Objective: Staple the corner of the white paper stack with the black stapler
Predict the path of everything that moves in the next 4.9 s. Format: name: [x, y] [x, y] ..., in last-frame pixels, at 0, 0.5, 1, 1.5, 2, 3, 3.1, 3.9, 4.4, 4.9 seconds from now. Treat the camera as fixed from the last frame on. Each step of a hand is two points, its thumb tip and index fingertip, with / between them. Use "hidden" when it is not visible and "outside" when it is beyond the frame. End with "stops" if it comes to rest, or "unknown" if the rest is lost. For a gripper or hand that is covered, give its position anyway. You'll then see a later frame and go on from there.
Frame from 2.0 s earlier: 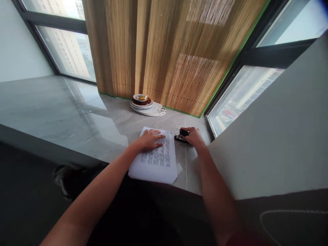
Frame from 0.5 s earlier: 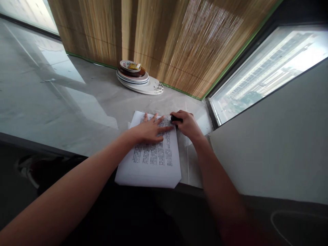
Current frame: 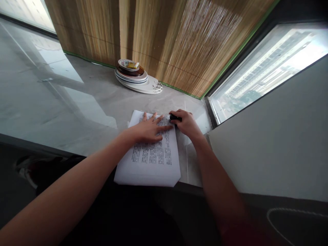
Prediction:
black stapler: [175, 119] [173, 119] [180, 119] [150, 123] [134, 123] [134, 123] [134, 123] [159, 124] [161, 126] [158, 117]
left hand: [161, 138]/[170, 127] [161, 138]/[172, 126] [159, 137]/[170, 129] [133, 103]/[143, 100] [133, 103]/[142, 103] [120, 92]/[130, 94] [123, 95]/[132, 96] [145, 132]/[149, 116] [143, 129]/[145, 108] [132, 98]/[144, 104]
right hand: [172, 120]/[167, 115] [172, 121]/[167, 120] [183, 124]/[179, 119] [152, 125]/[154, 122] [176, 112]/[176, 112] [135, 108]/[135, 103] [144, 111]/[142, 106] [162, 128]/[159, 121] [168, 123]/[166, 118] [164, 124]/[157, 118]

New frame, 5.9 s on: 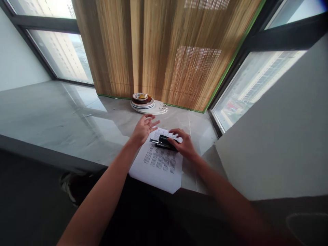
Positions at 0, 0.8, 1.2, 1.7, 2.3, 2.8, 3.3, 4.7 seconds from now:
left hand: [154, 122]/[152, 116] [176, 141]/[179, 130] [149, 123]/[152, 122] [149, 126]/[151, 126] [145, 123]/[147, 126] [146, 124]/[149, 125] [151, 128]/[150, 129] [160, 141]/[159, 137]
right hand: [168, 140]/[169, 134] [171, 135]/[168, 135] [188, 131]/[187, 131] [192, 128]/[190, 130] [165, 144]/[164, 137] [162, 143]/[162, 138] stops

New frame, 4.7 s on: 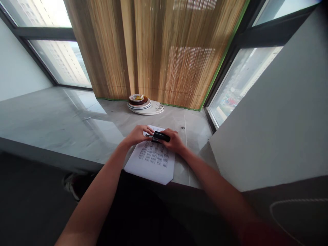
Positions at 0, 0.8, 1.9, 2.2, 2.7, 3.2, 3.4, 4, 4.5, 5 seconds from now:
black stapler: [160, 137] [164, 136] [163, 144] [163, 144] [163, 144] [156, 142] [173, 133] [180, 133] [178, 131] [176, 131]
left hand: [155, 140]/[154, 136] [152, 138]/[153, 134] [138, 117]/[141, 120] [126, 113]/[131, 117] [140, 123]/[143, 125] [148, 137]/[150, 134] [148, 139]/[152, 134] [162, 146]/[165, 136] [168, 150]/[173, 139] [169, 151]/[173, 139]
right hand: [159, 140]/[158, 136] [162, 139]/[162, 133] [166, 130]/[168, 125] [143, 126]/[143, 120] [164, 130]/[162, 125] [158, 143]/[154, 136] [173, 136]/[169, 130] [181, 137]/[176, 132] [176, 131]/[173, 126] [176, 131]/[171, 127]

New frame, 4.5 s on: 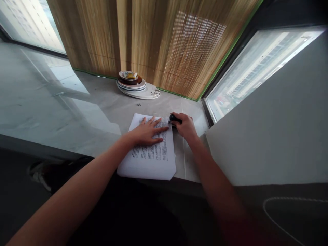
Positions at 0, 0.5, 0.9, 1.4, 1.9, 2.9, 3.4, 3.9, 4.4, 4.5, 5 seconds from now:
black stapler: [175, 120] [172, 121] [171, 120] [176, 120] [157, 123] [155, 124] [153, 119] [151, 131] stops
left hand: [163, 141]/[168, 128] [163, 141]/[169, 129] [163, 141]/[169, 129] [162, 141]/[168, 129] [141, 115]/[146, 113] [132, 108]/[137, 107] unknown
right hand: [173, 121]/[170, 115] [173, 120]/[168, 115] [172, 120]/[167, 119] [180, 124]/[178, 118] [158, 126]/[160, 121] [156, 128]/[153, 122] [160, 125]/[153, 121] [150, 129]/[152, 120] [158, 120]/[156, 120] [167, 116]/[166, 117] [172, 117]/[170, 114]

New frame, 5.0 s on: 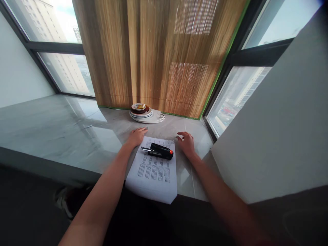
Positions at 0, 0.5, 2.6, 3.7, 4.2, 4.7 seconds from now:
black stapler: [160, 152] [160, 152] [160, 152] [159, 149] [158, 149] [164, 145]
left hand: [145, 135]/[149, 132] [144, 131]/[150, 127] [142, 131]/[147, 129] [150, 152]/[151, 151] [150, 151]/[151, 150] [151, 146]/[153, 144]
right hand: [178, 137]/[176, 135] [172, 138]/[169, 139] [171, 142]/[169, 143] [158, 152]/[157, 148] [158, 152]/[157, 148] [165, 144]/[164, 143]

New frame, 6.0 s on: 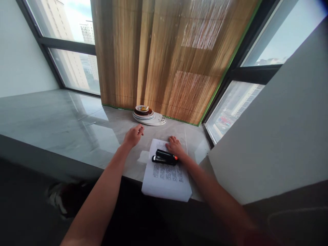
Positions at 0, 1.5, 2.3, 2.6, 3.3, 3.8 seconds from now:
black stapler: [165, 158] [186, 149] [185, 148] [186, 148] [184, 148] [182, 148]
white printed paper stack: [166, 171] [160, 165] [161, 174] stops
left hand: [143, 129]/[144, 130] [160, 151]/[168, 146] [173, 159]/[179, 152] [174, 160]/[179, 152] stops
right hand: [167, 144]/[167, 139] [190, 153]/[186, 144] [187, 149]/[183, 142] [190, 149]/[184, 142] [188, 147]/[182, 141] [187, 149]/[180, 142]

